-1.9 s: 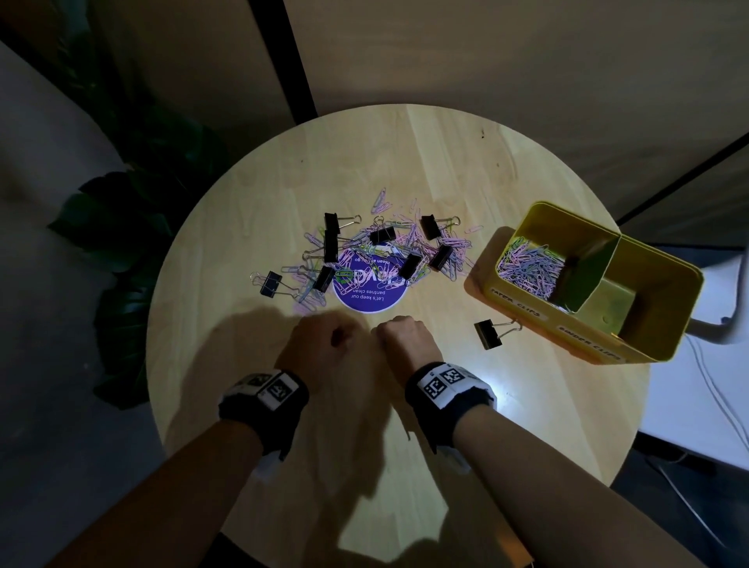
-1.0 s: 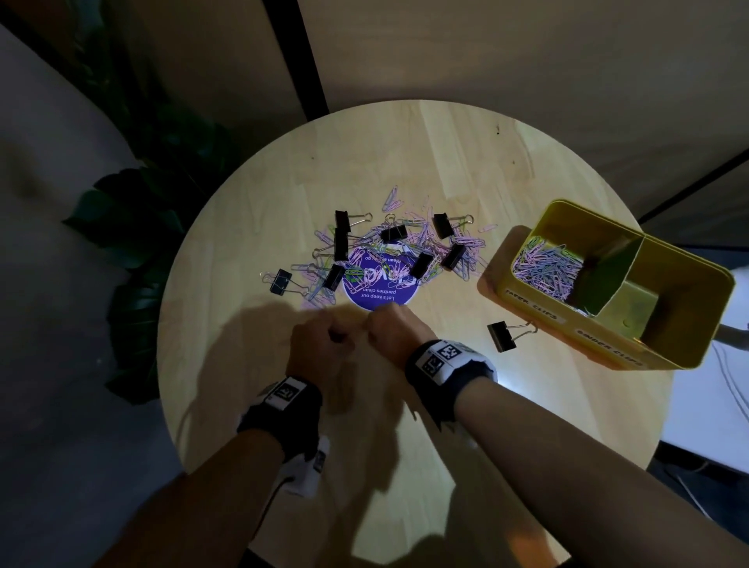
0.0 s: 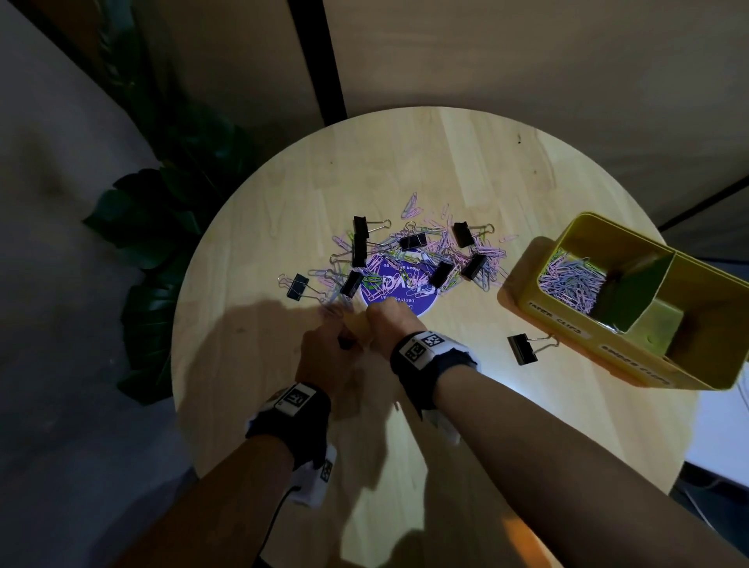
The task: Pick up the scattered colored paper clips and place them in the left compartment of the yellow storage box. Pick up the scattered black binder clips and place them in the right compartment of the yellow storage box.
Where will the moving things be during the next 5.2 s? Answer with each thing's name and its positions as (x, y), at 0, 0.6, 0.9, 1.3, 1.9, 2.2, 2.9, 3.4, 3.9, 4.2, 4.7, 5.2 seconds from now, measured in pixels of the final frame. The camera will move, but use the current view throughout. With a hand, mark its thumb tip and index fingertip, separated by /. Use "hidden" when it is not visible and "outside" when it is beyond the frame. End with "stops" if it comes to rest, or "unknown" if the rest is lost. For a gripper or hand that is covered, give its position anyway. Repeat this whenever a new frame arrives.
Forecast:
black binder clip: (297, 287) (297, 287) (297, 287) (297, 287) (297, 287) (297, 287) (297, 287) (296, 288) (280, 252) stops
black binder clip: (351, 283) (351, 283) (351, 283) (351, 283) (351, 283) (342, 275) (320, 255) (310, 211) stops
black binder clip: (359, 242) (359, 242) (359, 242) (359, 242) (359, 242) (359, 242) (359, 242) (373, 221) (381, 218) stops
black binder clip: (359, 258) (359, 258) (359, 258) (359, 258) (359, 258) (359, 258) (359, 258) (360, 247) (373, 252) (384, 245) (395, 233) (395, 233)
left hand: (361, 348)/(355, 342) (366, 350)/(362, 347) (369, 348)/(366, 347) (512, 279)/(512, 276) (561, 270)/(569, 270) (377, 266)/(376, 263) (321, 259)/(325, 255) (302, 265)/(298, 254) (273, 251)/(277, 246) (268, 261)/(267, 237) (335, 301)/(342, 292) (334, 256)/(344, 235)
right hand: (370, 334)/(374, 318) (383, 337)/(380, 334) (396, 335)/(392, 337) (563, 250)/(573, 253) (600, 244)/(594, 235) (463, 254)/(450, 245) (370, 294)/(352, 262) (357, 277)/(349, 242) (365, 272)/(363, 262) (377, 268)/(373, 247) (348, 270)/(337, 227) (358, 292)/(351, 269)

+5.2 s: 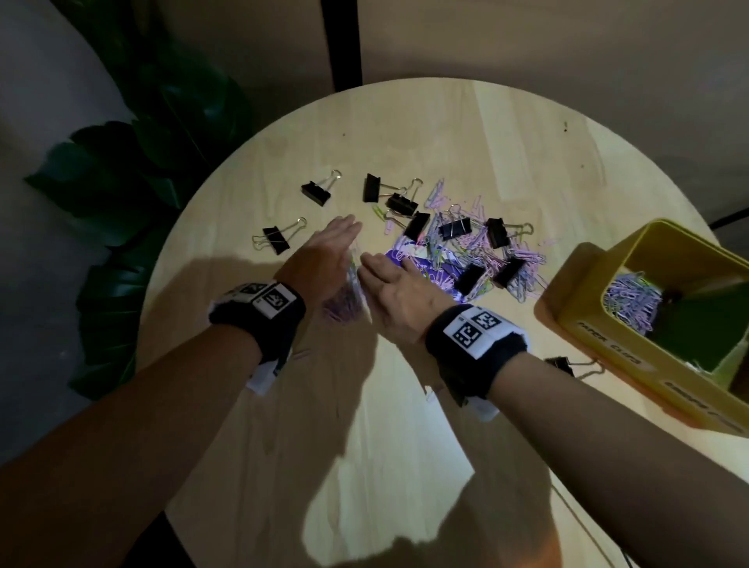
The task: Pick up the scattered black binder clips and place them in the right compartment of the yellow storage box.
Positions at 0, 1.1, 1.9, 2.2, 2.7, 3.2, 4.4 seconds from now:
bunch of colored paper clips: (349, 293) (391, 317) (394, 307) (406, 312) (437, 307) (690, 279) hidden
left hand: (343, 247)/(356, 223) (325, 344)/(301, 321) (393, 313)/(394, 296) (401, 315)/(399, 305) (416, 310)/(416, 302) (666, 267)/(671, 258) (406, 356)/(394, 360)
right hand: (370, 294)/(362, 265) (410, 353)/(407, 285) (394, 317)/(407, 297) (422, 328)/(409, 309) (454, 323)/(459, 305) (716, 301)/(732, 292) (429, 375)/(428, 344)

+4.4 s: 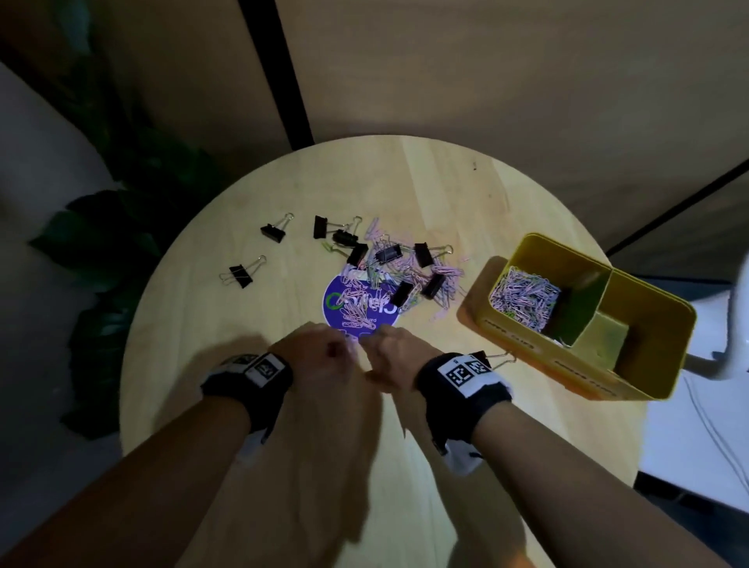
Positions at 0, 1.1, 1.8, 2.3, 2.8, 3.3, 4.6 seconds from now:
bunch of colored paper clips: (357, 312) (357, 329) (436, 277) (547, 282) hidden hidden hidden
bunch of colored paper clips: hidden hidden hidden hidden hidden (374, 311) (365, 327)
left hand: (348, 361)/(341, 367) (350, 337)/(351, 334) (408, 295)/(411, 271) (544, 291)/(541, 273) (433, 260)/(445, 256) (348, 327)/(362, 309) (345, 347)/(359, 315)
right hand: (369, 376)/(369, 351) (366, 332)/(367, 332) (452, 284)/(458, 272) (545, 279)/(548, 268) (508, 262)/(493, 249) (400, 328)/(394, 287) (368, 363)/(393, 315)

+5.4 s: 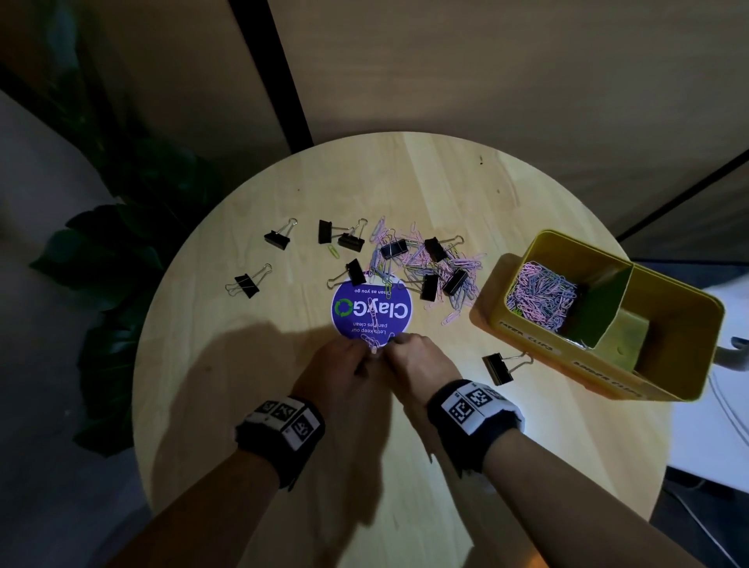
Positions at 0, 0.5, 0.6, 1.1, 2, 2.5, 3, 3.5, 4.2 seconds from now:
bunch of colored paper clips: (374, 347) (458, 294) (510, 273) (555, 285) hidden hidden hidden hidden hidden
bunch of colored paper clips: hidden hidden hidden hidden (379, 332) (377, 349) (375, 354) (373, 359) hidden
left hand: (365, 371)/(366, 367) (417, 315)/(417, 304) (466, 297)/(475, 284) (552, 295)/(564, 290) (386, 362)/(374, 332) (353, 391)/(367, 351) (366, 372)/(363, 385) (371, 368)/(361, 358) (363, 369)/(357, 371)
right hand: (385, 365)/(382, 359) (483, 294)/(488, 310) (542, 264)/(540, 276) (554, 284)/(568, 275) (410, 356)/(404, 350) (381, 367)/(389, 334) (386, 375)/(378, 369) (382, 356)/(389, 340) (376, 364)/(378, 362)

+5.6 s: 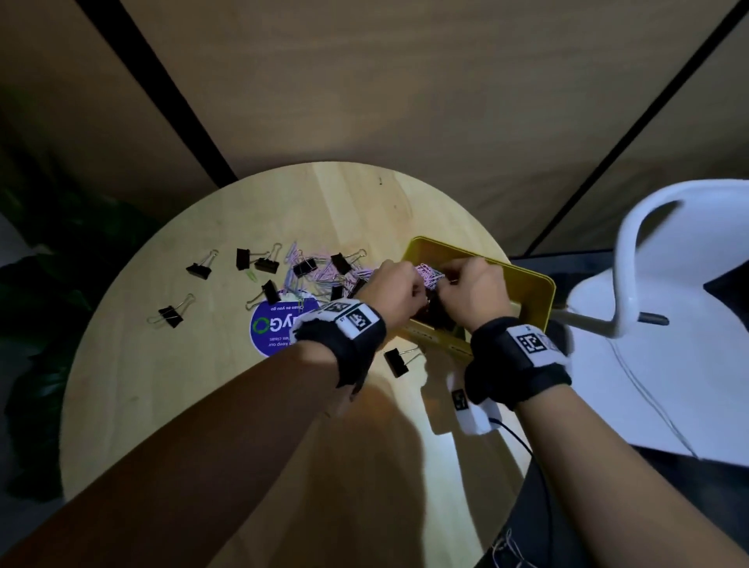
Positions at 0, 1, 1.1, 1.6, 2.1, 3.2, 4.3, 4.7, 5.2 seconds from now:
black binder clip: (270, 293) (258, 285) (269, 270) (267, 256) (220, 305) hidden (207, 308) stops
black binder clip: (304, 267) (304, 267) (304, 267) (293, 258) (242, 306) (227, 307) hidden hidden hidden
black binder clip: (337, 293) (326, 305) (321, 307) (294, 321) (229, 348) (216, 350) stops
bunch of colored paper clips: (329, 279) (329, 279) (329, 279) (329, 279) (329, 279) (331, 277) (314, 296) (324, 285) (350, 282)
left hand: (423, 297)/(423, 300) (261, 291)/(261, 279) (273, 274)/(276, 260) (286, 257)/(285, 255) (234, 306)/(234, 308) (234, 316)/(230, 301) (276, 284)/(291, 270) (309, 256)/(315, 236) (342, 277)/(350, 250)
right hand: (441, 278)/(440, 266) (340, 295)/(336, 289) (334, 295)/(332, 294) (315, 335)/(317, 332) (255, 350)/(250, 346) (278, 322)/(277, 291) (320, 293)/(322, 263) (334, 272)/(336, 258) (317, 292)/(318, 290)

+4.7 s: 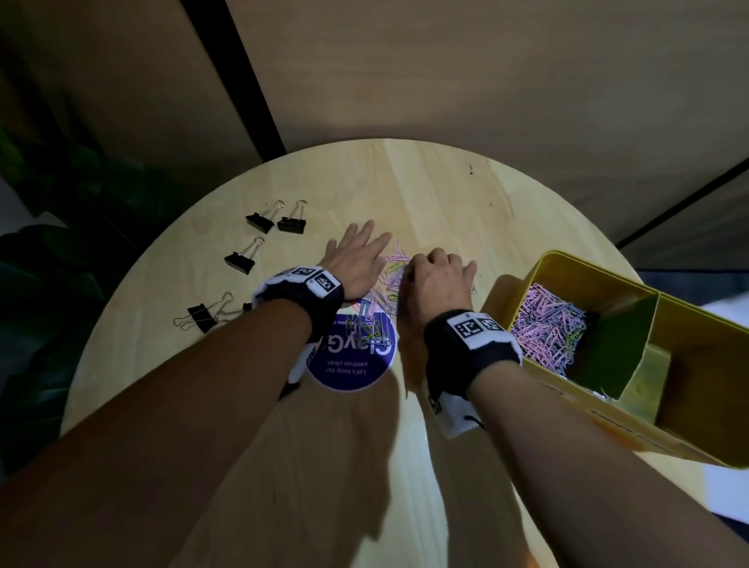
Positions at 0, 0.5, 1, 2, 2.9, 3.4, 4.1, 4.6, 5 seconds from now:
black binder clip: hidden hidden hidden (298, 326) (298, 326) (298, 326) (313, 338) (281, 320) (281, 320)
bunch of colored paper clips: (389, 293) (446, 298) (448, 323) (365, 320) (393, 332) (419, 360) (387, 379) (375, 385) (389, 395)
left hand: (380, 257)/(387, 232) (425, 290)/(435, 255) (448, 298)/(485, 290) (433, 355)/(433, 325) (390, 318)/(381, 280) (405, 355)/(410, 326) (364, 359)/(364, 334) (331, 349)/(348, 315) (376, 378)/(377, 356)
right hand: (415, 283)/(416, 264) (413, 318)/(411, 313) (447, 316)/(462, 296) (407, 259)/(424, 246) (398, 366)/(411, 328) (413, 378)/(416, 350) (381, 408)/(394, 355) (401, 407)/(401, 349) (401, 378)/(401, 372)

